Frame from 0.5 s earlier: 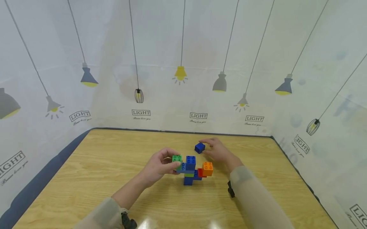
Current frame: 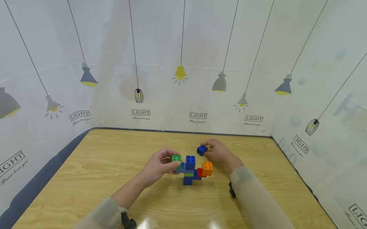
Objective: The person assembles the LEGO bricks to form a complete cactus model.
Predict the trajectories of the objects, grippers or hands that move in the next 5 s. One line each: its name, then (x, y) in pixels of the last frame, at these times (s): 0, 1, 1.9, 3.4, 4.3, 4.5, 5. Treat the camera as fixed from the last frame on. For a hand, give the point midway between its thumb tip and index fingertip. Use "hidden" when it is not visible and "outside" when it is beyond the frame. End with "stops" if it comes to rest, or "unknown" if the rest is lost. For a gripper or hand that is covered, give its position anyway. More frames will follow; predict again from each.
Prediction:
small dark blue LEGO brick: (202, 150) (207, 157) (208, 151) (195, 150) (191, 152) stops
right hand: (202, 148) (208, 156) (205, 148) (193, 149) (190, 149) stops

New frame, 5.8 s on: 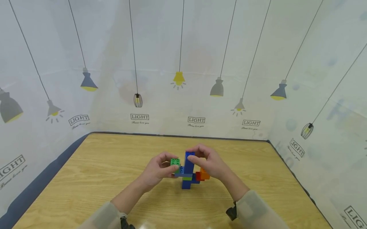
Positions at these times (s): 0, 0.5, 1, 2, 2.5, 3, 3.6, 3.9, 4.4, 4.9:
small dark blue LEGO brick: (189, 156) (189, 156) (190, 156) (190, 157) (190, 155) (190, 149) stops
multicolored LEGO cactus model: (188, 175) (188, 175) (188, 175) (188, 175) (189, 174) (189, 170) (190, 167) stops
right hand: (188, 153) (189, 153) (189, 153) (207, 161) (206, 168) (204, 166) (203, 164) stops

